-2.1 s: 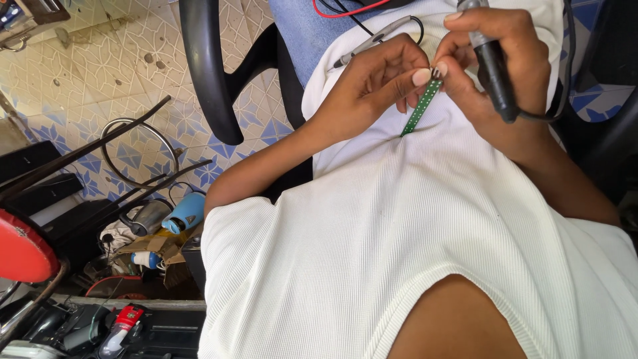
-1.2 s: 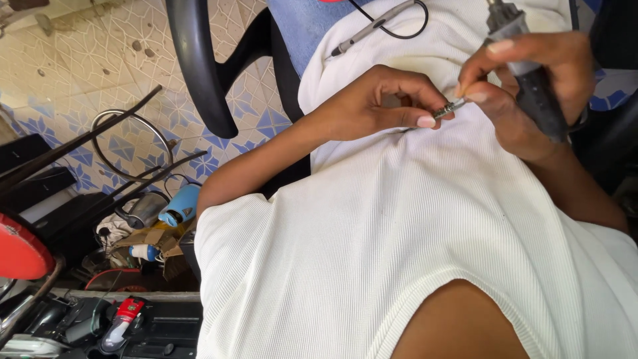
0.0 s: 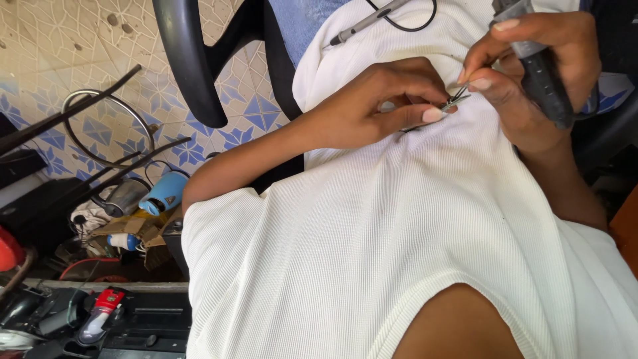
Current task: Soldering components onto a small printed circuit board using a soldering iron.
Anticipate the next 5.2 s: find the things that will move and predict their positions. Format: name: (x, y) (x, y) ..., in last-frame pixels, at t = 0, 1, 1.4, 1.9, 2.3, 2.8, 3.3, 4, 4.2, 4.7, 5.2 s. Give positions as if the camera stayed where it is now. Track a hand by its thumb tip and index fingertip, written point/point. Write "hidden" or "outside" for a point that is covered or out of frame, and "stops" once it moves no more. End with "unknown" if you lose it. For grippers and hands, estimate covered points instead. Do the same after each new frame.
narrow green circuit board: (431, 116) (429, 111) (414, 95) (411, 89) stops
black and grey soldering iron: (528, 48) (543, 43) (568, 126) (530, 160) (519, 159) (517, 160) (516, 161) (515, 161) (515, 162) (519, 164) (518, 176)
left hand: (439, 111)/(440, 119) (447, 72)/(444, 84) (419, 40)/(428, 69) (409, 36)/(429, 66) (405, 38)/(424, 71) (407, 38)/(425, 71) (412, 37)/(425, 72) (420, 33)/(422, 72) (421, 31)/(422, 71) (421, 34)/(427, 73) (412, 41)/(431, 53)
right hand: (476, 71)/(513, 30) (506, 65)/(527, 10) (586, 136)/(579, 141) (528, 178)/(528, 171) (516, 177)/(515, 170) (515, 179)/(511, 170) (511, 180)/(508, 173) (512, 180)/(509, 173) (511, 180)/(510, 174) (515, 178)/(515, 174) (510, 202)/(513, 193)

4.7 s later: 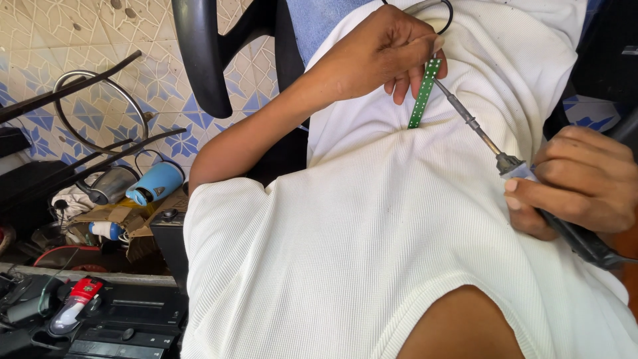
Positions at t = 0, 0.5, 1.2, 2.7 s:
left hand: (437, 42)/(438, 80) (427, 48)/(445, 61) (428, 44)/(417, 60) (433, 47)/(420, 67)
right hand: (514, 187)/(514, 183) (508, 209)/(512, 201) (500, 190)/(500, 194) (506, 212)/(508, 198)

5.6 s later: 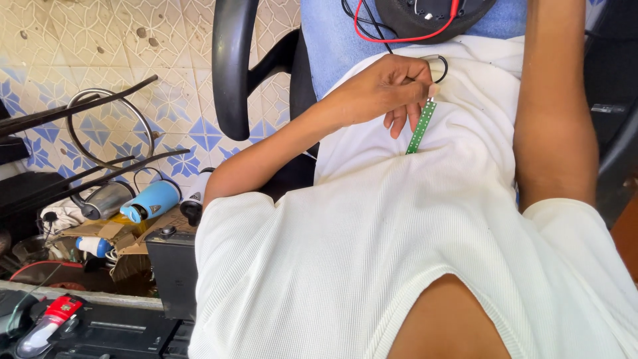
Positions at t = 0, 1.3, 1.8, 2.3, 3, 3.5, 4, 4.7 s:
black and grey soldering iron: hidden hidden hidden (544, 202) (513, 187) stops
left hand: (423, 90)/(422, 103) (434, 89)/(421, 102) (421, 82)/(414, 95) (429, 80)/(411, 99) (425, 82)/(416, 98) (427, 83)/(415, 100) (432, 82)/(416, 98) (436, 80)/(420, 96)

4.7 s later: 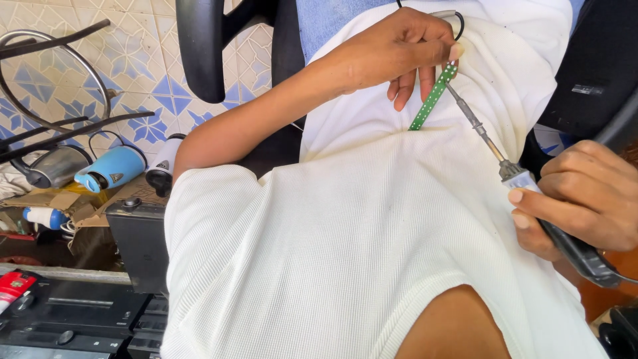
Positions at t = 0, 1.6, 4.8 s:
narrow green circuit board: (434, 98) (433, 99) (426, 122)
black and grey soldering iron: (517, 179) (513, 179) (508, 236)
left hand: (457, 54)/(434, 72) (460, 56)/(435, 75) (439, 84)/(431, 99)
right hand: (520, 210)/(514, 192) (516, 210)/(510, 191) (516, 258)/(513, 258)

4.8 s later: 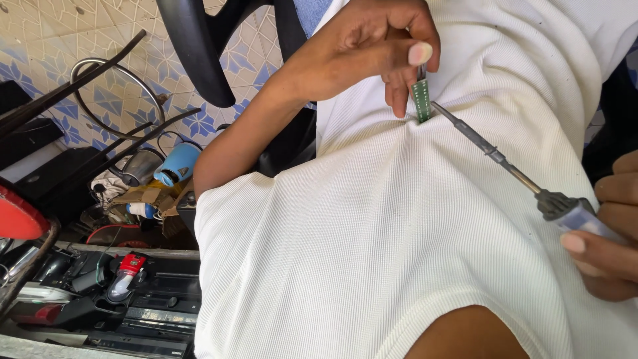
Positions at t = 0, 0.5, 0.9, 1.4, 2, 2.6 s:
black and grey soldering iron: (568, 214) (541, 191) (539, 187) (536, 186) stops
left hand: (428, 51)/(429, 67) (417, 40)/(423, 57) (415, 42)/(423, 57) (416, 41)/(420, 56) (413, 41)/(418, 53) (393, 49)/(419, 60)
right hand: (580, 240)/(572, 243) (557, 231)/(538, 212) (554, 226)/(536, 208) (552, 224)/(532, 207) (551, 219)/(531, 208) (548, 232)/(530, 209)

